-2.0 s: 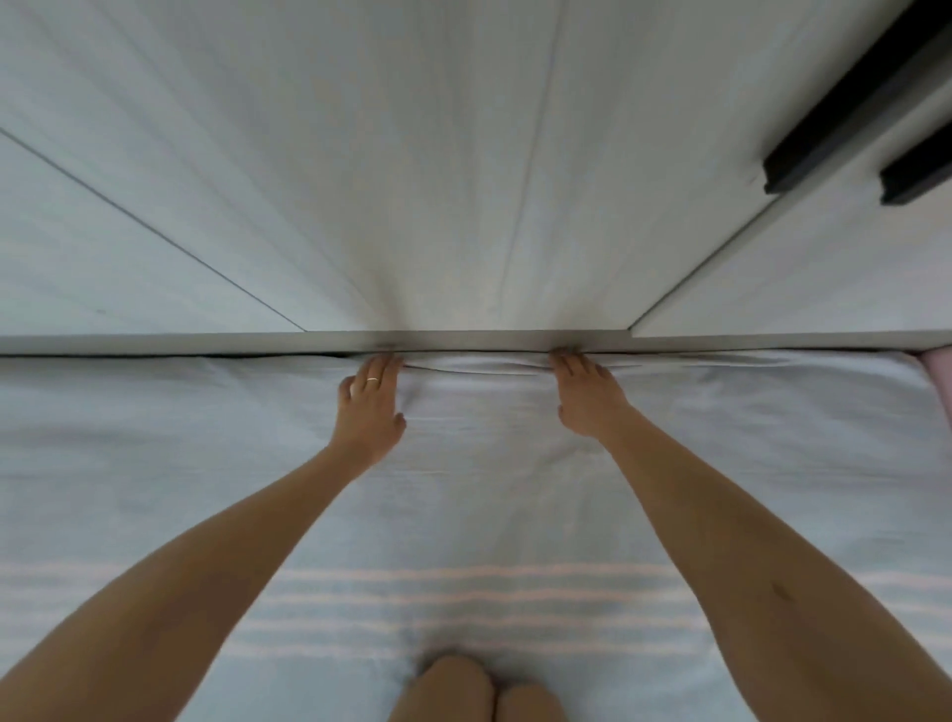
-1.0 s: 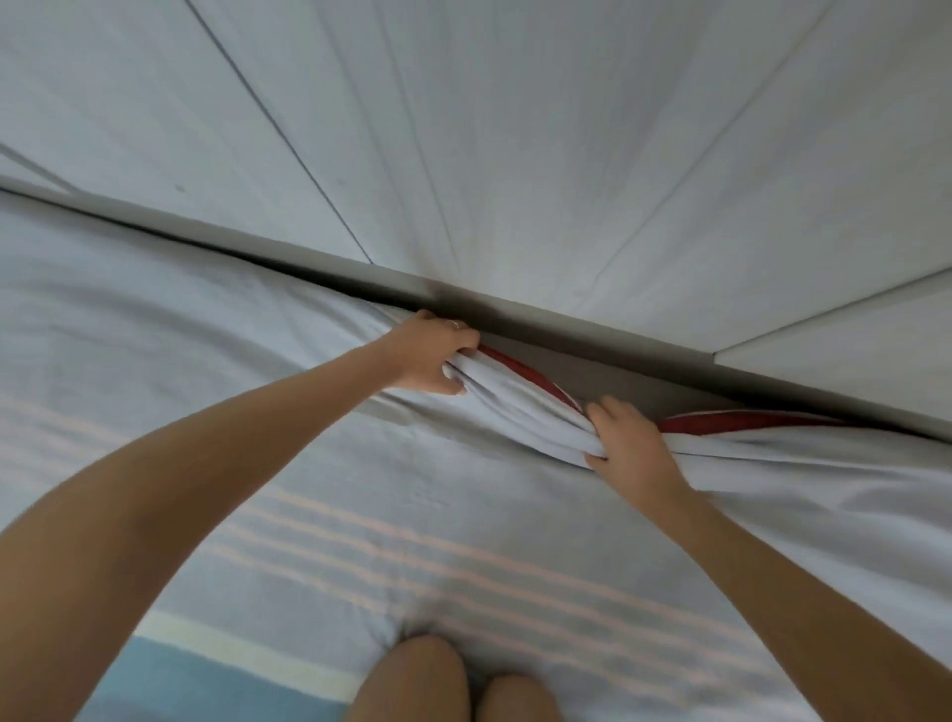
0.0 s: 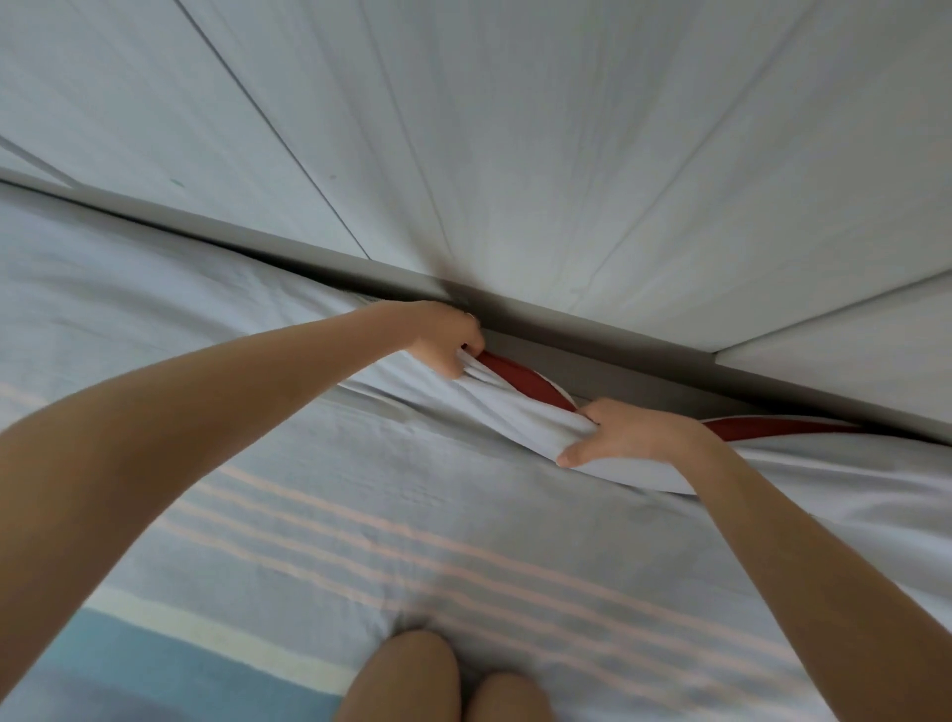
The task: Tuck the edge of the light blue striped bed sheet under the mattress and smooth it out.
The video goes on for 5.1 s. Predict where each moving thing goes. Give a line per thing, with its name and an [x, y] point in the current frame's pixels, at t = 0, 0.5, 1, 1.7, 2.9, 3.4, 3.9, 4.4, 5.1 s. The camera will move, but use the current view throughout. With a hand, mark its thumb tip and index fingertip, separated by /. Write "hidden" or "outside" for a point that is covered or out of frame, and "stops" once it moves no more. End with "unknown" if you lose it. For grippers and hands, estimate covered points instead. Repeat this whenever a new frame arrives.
light blue striped bed sheet: [446, 529] [446, 529] [455, 524] [462, 532] [463, 534] [511, 543] [500, 561] [539, 573] [567, 593]
thin red-edged mattress: [736, 427] [735, 433] [751, 436] [756, 443] [759, 446] [764, 416] [826, 459] [831, 433] [863, 453]
left hand: [456, 368]/[454, 366] [469, 378]/[477, 358] [451, 357]/[466, 360] [447, 373]/[463, 377] [518, 361]/[513, 366] unknown
right hand: [549, 456]/[559, 437] [544, 425]/[554, 439] [563, 425]/[571, 443] [552, 431]/[548, 440] [550, 417]/[553, 437] [630, 406]/[635, 394] [594, 458]/[601, 482] [608, 417]/[637, 401] [654, 462]/[682, 470]

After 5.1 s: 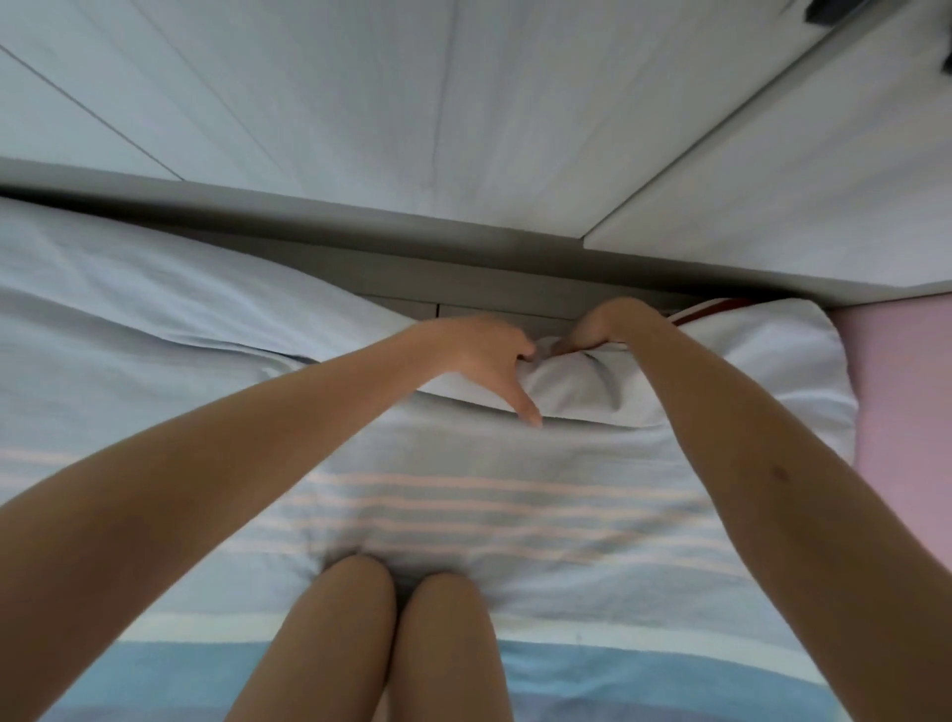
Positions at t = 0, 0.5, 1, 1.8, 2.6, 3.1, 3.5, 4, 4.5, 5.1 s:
light blue striped bed sheet: [476, 491] [525, 505] [543, 514] [529, 513] [505, 464] [539, 470] [586, 498] [632, 457] [654, 435] [674, 419]
left hand: [542, 423]/[524, 377] [506, 410]/[519, 385] [502, 412]/[523, 380] [505, 409]/[521, 378] [465, 369]/[446, 311] [542, 404]/[544, 334] [554, 406]/[560, 357] [744, 337]/[772, 299] [815, 316]/[786, 318] [851, 331]/[844, 338]
right hand: [543, 356]/[571, 358] [624, 396]/[626, 375] [696, 286]/[683, 285] [606, 423]/[576, 370] [597, 361]/[595, 311] [576, 380]/[585, 307] [785, 409]/[826, 392] [756, 441]/[784, 433] [761, 442]/[785, 431] [765, 441]/[787, 431]

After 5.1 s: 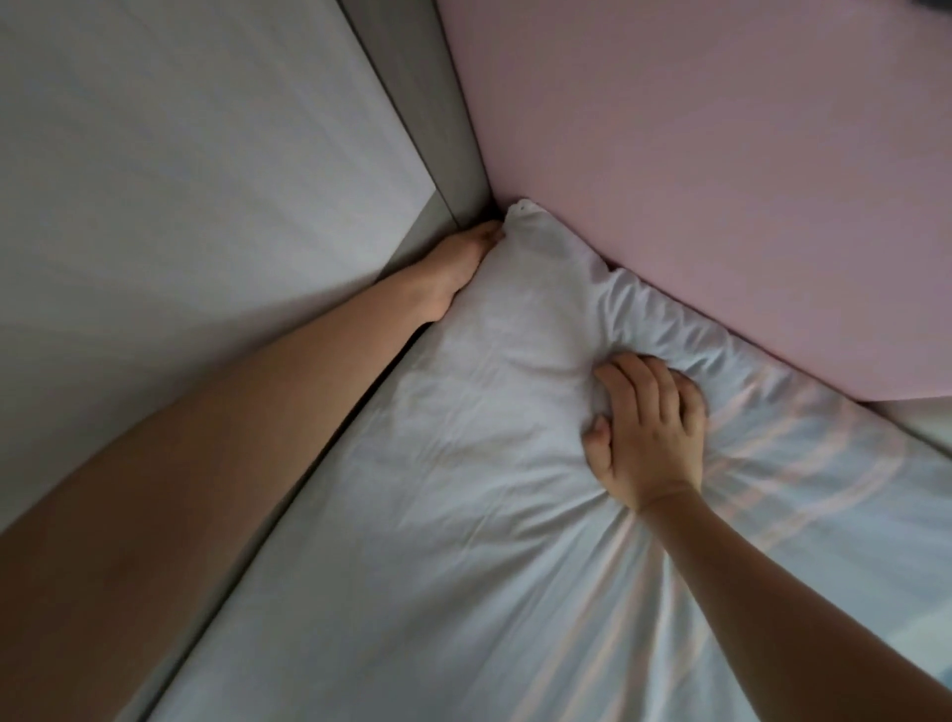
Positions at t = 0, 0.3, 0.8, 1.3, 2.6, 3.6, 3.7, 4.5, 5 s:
light blue striped bed sheet: [498, 521] [501, 521] [523, 519] [534, 518] [542, 650] outside outside outside outside
left hand: [512, 228]/[525, 231] [506, 234]/[521, 246] [539, 232]/[518, 277] [527, 253]/[488, 232] [426, 615]/[412, 543] [405, 645]/[381, 573] outside/[401, 699] outside outside
right hand: [599, 409]/[609, 362] [600, 412]/[610, 364] [602, 412]/[610, 363] [601, 413]/[609, 362] [569, 411]/[596, 351] outside/[680, 689] outside/[681, 688] [347, 630]/[360, 570] outside

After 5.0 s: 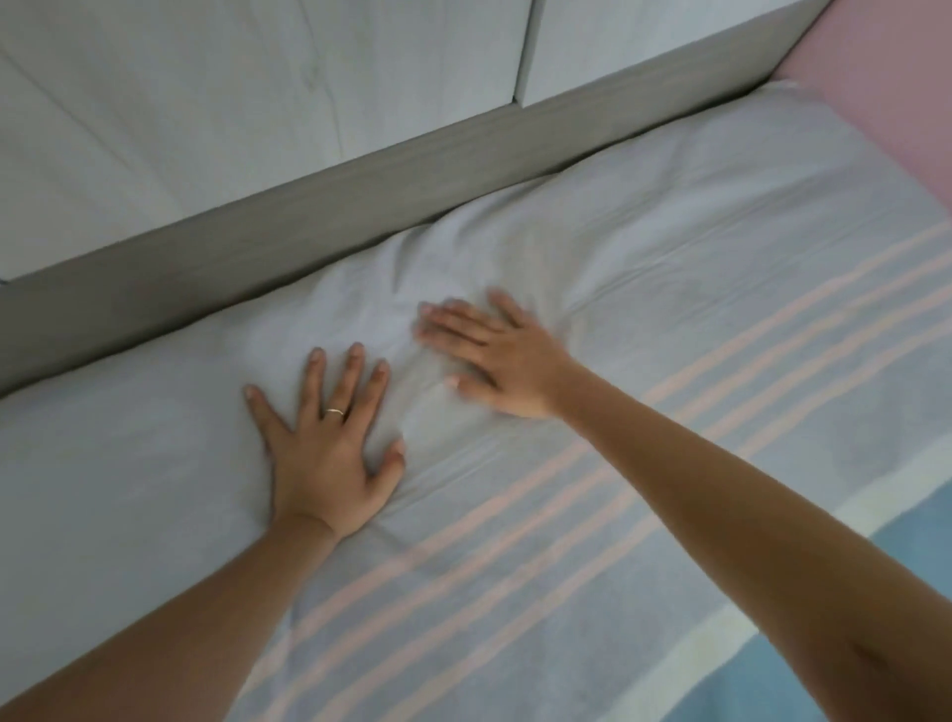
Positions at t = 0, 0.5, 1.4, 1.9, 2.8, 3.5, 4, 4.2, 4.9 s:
light blue striped bed sheet: [506, 476] [458, 477] [409, 499] [340, 509] [190, 637] [158, 703] [213, 647] [213, 652] [178, 639]
left hand: [394, 444]/[377, 377] [388, 434]/[361, 366] [200, 347]/[179, 349] outside outside outside outside outside outside
right hand: [448, 373]/[417, 323] [489, 418]/[529, 372] [488, 418]/[528, 368] [486, 422]/[532, 377] outside/[12, 568] outside outside outside outside

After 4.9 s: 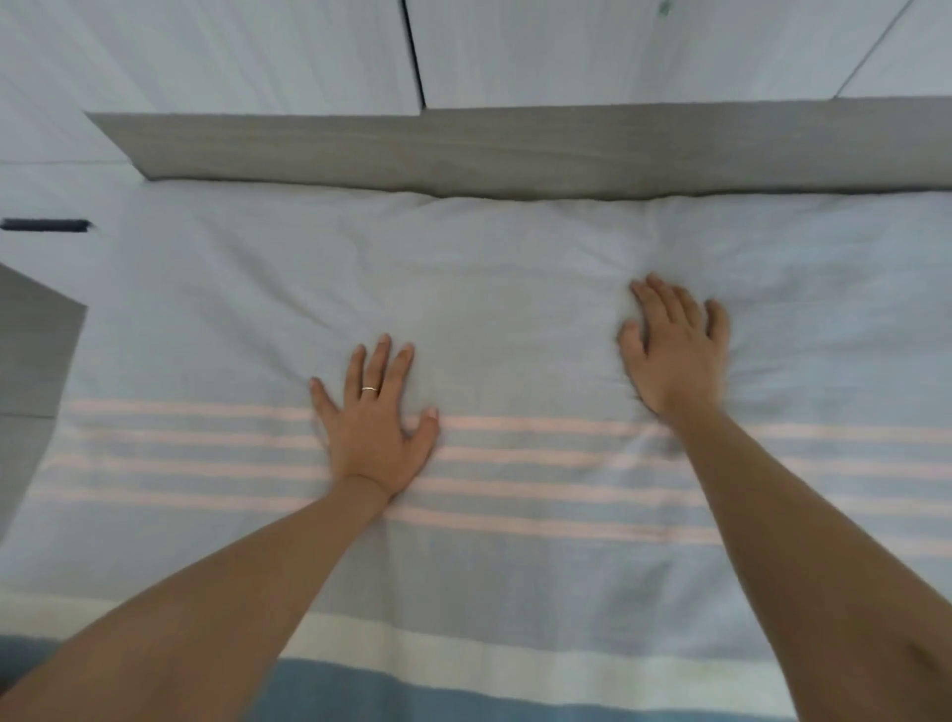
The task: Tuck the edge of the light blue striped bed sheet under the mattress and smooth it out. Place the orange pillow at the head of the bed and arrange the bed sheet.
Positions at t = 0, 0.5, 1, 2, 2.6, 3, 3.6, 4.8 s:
light blue striped bed sheet: [506, 447] [531, 466] [502, 476] outside outside outside outside [250, 344]
left hand: [429, 409]/[406, 352] [427, 426]/[412, 357] [293, 517]/[267, 434] outside unknown
right hand: [637, 320]/[646, 284] [495, 701]/[543, 622] [492, 704]/[544, 626] outside unknown

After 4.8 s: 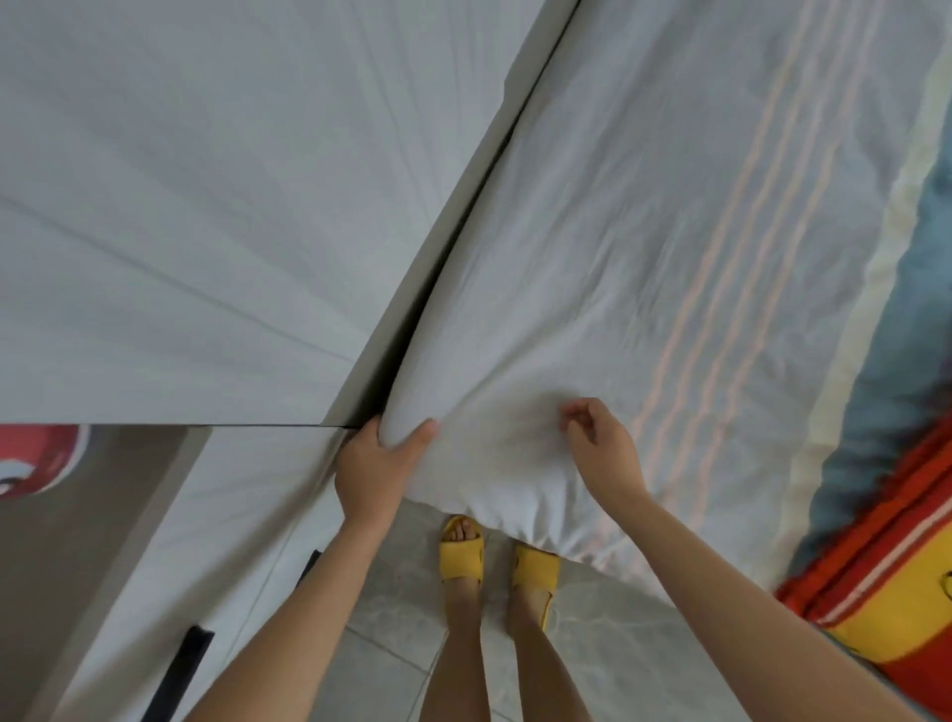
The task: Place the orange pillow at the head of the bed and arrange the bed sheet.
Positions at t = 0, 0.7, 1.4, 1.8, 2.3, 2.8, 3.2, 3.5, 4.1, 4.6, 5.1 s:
light blue striped bed sheet: [684, 298] [675, 326] [758, 319] outside stops
orange and yellow pillow: [900, 573] [900, 573] [900, 573] [900, 573] [944, 626] [939, 631] outside outside outside outside outside
left hand: [436, 421]/[409, 426] [504, 377]/[517, 333] [473, 466]/[454, 397] [833, 484]/[855, 463] outside outside outside unknown
right hand: [572, 421]/[560, 409] [450, 588]/[434, 558] [555, 608]/[545, 593] outside outside outside outside unknown

